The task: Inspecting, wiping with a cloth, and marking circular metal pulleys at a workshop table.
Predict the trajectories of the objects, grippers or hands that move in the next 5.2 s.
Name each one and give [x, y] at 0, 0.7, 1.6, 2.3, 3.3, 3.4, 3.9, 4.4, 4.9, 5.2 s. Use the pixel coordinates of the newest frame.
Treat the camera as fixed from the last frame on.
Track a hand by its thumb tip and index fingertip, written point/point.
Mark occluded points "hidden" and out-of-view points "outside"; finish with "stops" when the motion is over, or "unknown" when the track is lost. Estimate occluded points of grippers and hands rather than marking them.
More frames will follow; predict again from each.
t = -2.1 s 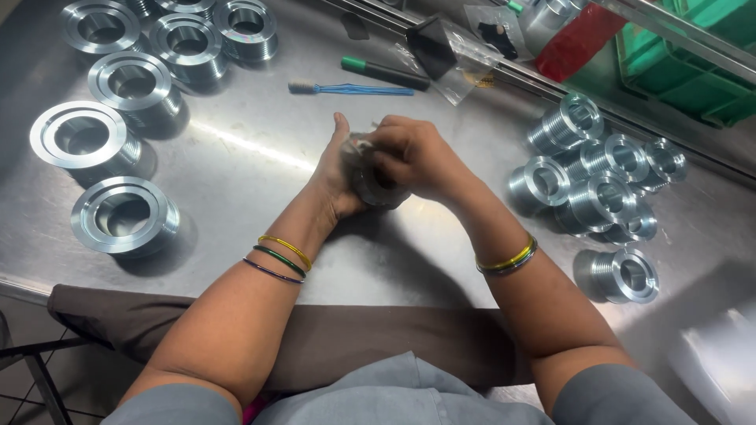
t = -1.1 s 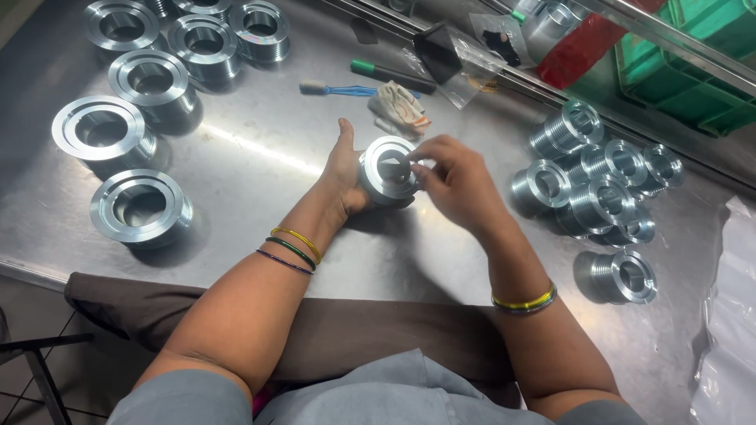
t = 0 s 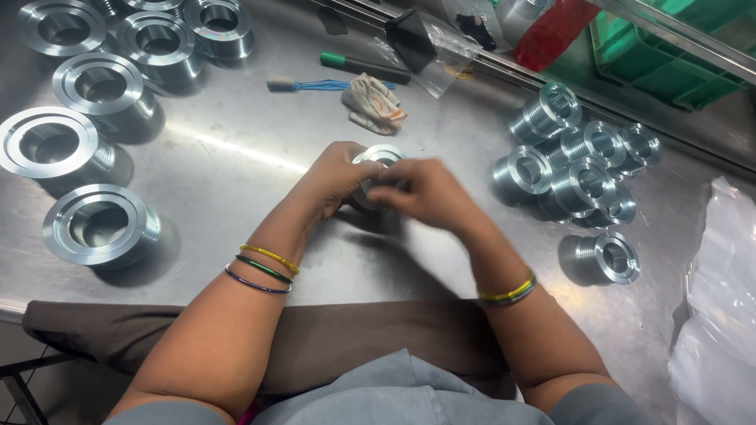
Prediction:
grooved steel pulley: [376, 172] [379, 191] [383, 176] [375, 174] [373, 200] [377, 199] [378, 188] [374, 199] [376, 206] [378, 208]
dark green scouring pad: hidden hidden hidden hidden hidden hidden [478, 197] [419, 201] [412, 191] [404, 188]
long brown cloth: [301, 342] [301, 342] [356, 324] [321, 337] [298, 347] stops
left hand: [381, 167]/[382, 168] [385, 177]/[377, 176] [396, 167]/[389, 159] [378, 172]/[372, 166] [374, 187]/[373, 177] [378, 187]/[377, 177] [383, 193]/[382, 176] [373, 192]/[375, 178] stops
right hand: [381, 191]/[386, 180] [430, 29]/[432, 55] [524, 388]/[543, 371] [511, 385]/[524, 352] [577, 129]/[592, 119] [589, 113]/[618, 98] [479, 181]/[473, 169] [405, 167]/[403, 168] [386, 167]/[391, 166] [381, 165]/[383, 165]

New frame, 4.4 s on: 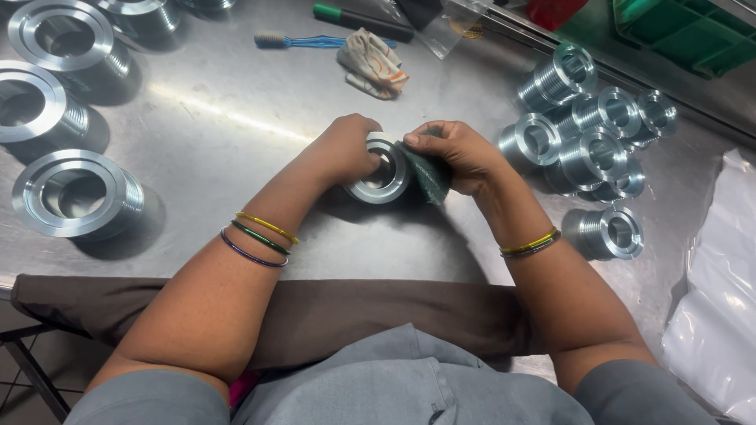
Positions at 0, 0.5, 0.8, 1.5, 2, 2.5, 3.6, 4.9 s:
dark green scouring pad: [426, 172] [419, 161] [412, 158] [412, 161] [455, 96] stops
green marker cap: [327, 13] [327, 13] [327, 13] [327, 13] [327, 13] [327, 13] [327, 13] [341, 21]
right hand: [412, 135]/[410, 137] [392, 135]/[396, 134] [386, 132]/[388, 133] [391, 132]/[392, 133] [467, 113]/[458, 103] [384, 122]/[398, 129] [380, 129]/[393, 136] [409, 50]/[408, 30]

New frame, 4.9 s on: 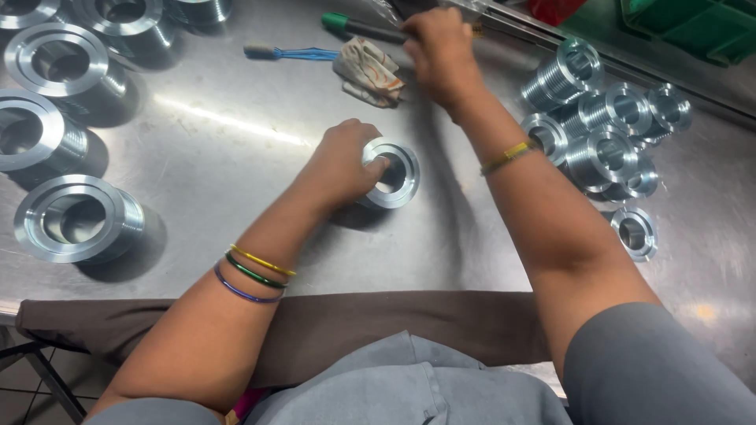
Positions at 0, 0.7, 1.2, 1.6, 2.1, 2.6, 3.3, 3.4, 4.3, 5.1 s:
grooved steel pulley: [387, 175] [399, 191] [399, 191] [385, 191] [389, 199] [398, 189] stops
black marker pen: [380, 32] [443, 86] [422, 143] [408, 180] [555, 108] [482, 129] [474, 146] [472, 145] [469, 147] [461, 152]
green marker cap: [335, 22] [377, 117] [325, 95] [345, 173] [363, 164] [376, 147] stops
left hand: [390, 163]/[378, 148] [412, 134]/[405, 81] [365, 93]/[362, 111] [371, 210]/[340, 202] [379, 197]/[360, 167] [392, 173]/[378, 154] [402, 173]/[382, 144] stops
right hand: [407, 49]/[406, 28] [497, 61]/[485, 59] [603, 45]/[550, 75] [406, 186]/[392, 156] [593, 104]/[542, 93] [456, 133]/[449, 132] [420, 152]/[428, 137] [419, 152]/[427, 138] [417, 155]/[425, 140] [410, 157]/[417, 141]

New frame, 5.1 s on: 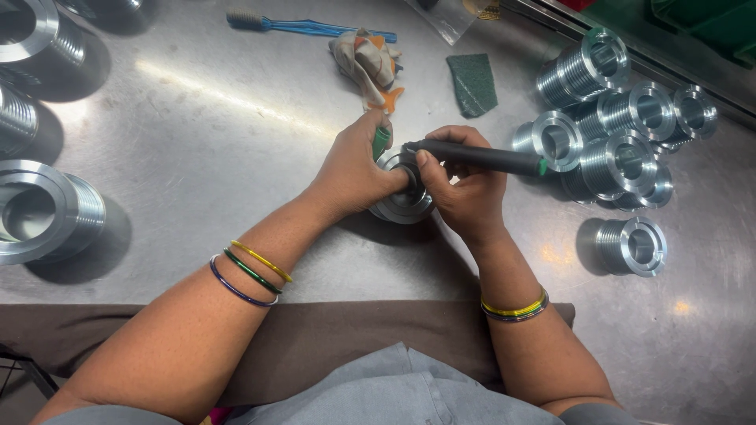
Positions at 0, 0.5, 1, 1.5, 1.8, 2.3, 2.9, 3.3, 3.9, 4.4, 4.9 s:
grooved steel pulley: [403, 187] [403, 184] [403, 185] [402, 184] [407, 170] [488, 221] [553, 232] stops
grooved steel pulley: hidden hidden hidden hidden outside outside outside outside outside outside [313, 37]
black marker pen: [476, 157] [480, 151] [485, 151] [484, 149] [504, 185] [511, 269] [514, 182] [475, 69] [373, 6] stops
green marker cap: [380, 142] [380, 141] [379, 141] [380, 140] [383, 131] [370, 109] [432, 153] [427, 108] [412, 36] stops
left hand: [405, 174]/[388, 141] [405, 175]/[389, 140] [405, 176]/[388, 140] [400, 172]/[387, 143] [396, 155]/[388, 121] [403, 132]/[393, 110] [439, 177]/[436, 169] [414, 132]/[408, 123] [281, 15]/outside outside [304, 35]/[299, 30]
right hand: [419, 158]/[427, 141] [426, 152]/[433, 137] [432, 152]/[439, 138] [426, 152]/[435, 136] [474, 152]/[477, 126] [505, 255]/[513, 238] [465, 178]/[471, 170] [429, 86]/[427, 112] [390, 122]/[399, 122] [396, 137]/[406, 135] [383, 131]/[398, 126]

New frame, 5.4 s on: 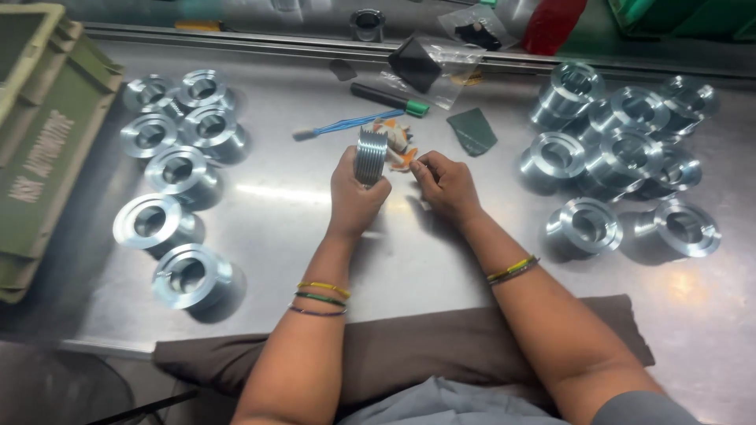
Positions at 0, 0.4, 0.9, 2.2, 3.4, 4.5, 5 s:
grooved steel pulley: [371, 156] [390, 165] [396, 170] [392, 172] [377, 170] [352, 191] [427, 168]
left hand: [383, 179]/[379, 159] [392, 197]/[389, 164] [399, 200]/[397, 166] [399, 202]/[391, 161] [390, 190]/[391, 159] [335, 158]/[366, 139] [343, 145]/[415, 151]
right hand: [413, 164]/[417, 169] [422, 141]/[376, 177] [420, 157]/[397, 160] [416, 148]/[390, 156] [407, 154]/[395, 154] [392, 199]/[368, 176] [439, 200]/[439, 181]

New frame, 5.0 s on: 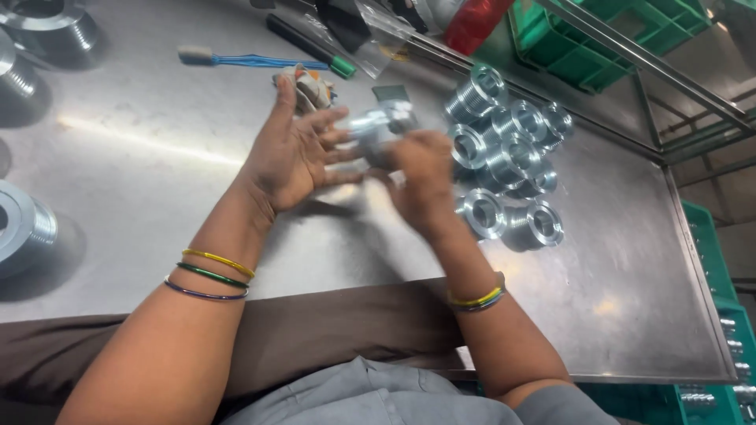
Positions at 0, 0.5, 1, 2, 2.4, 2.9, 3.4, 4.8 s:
grooved steel pulley: [384, 132] [466, 137] [483, 139] [473, 133] stops
grooved steel pulley: [53, 24] [53, 24] [45, 5] [330, 112] [324, 108] [332, 102] [327, 103] [313, 125]
left hand: [279, 81]/[356, 113] [255, 64]/[301, 90] [106, 65]/[56, 15] [325, 150]/[319, 110] [326, 148]/[320, 110] [341, 143]/[328, 74] [576, 360]/[614, 311] [310, 173]/[308, 118]
right hand: [373, 173]/[380, 152] [447, 152]/[466, 132] [456, 150]/[468, 136] [349, 95]/[295, 118] [351, 93]/[304, 109] [342, 102]/[310, 87] [348, 100]/[313, 88] [336, 96]/[288, 111]

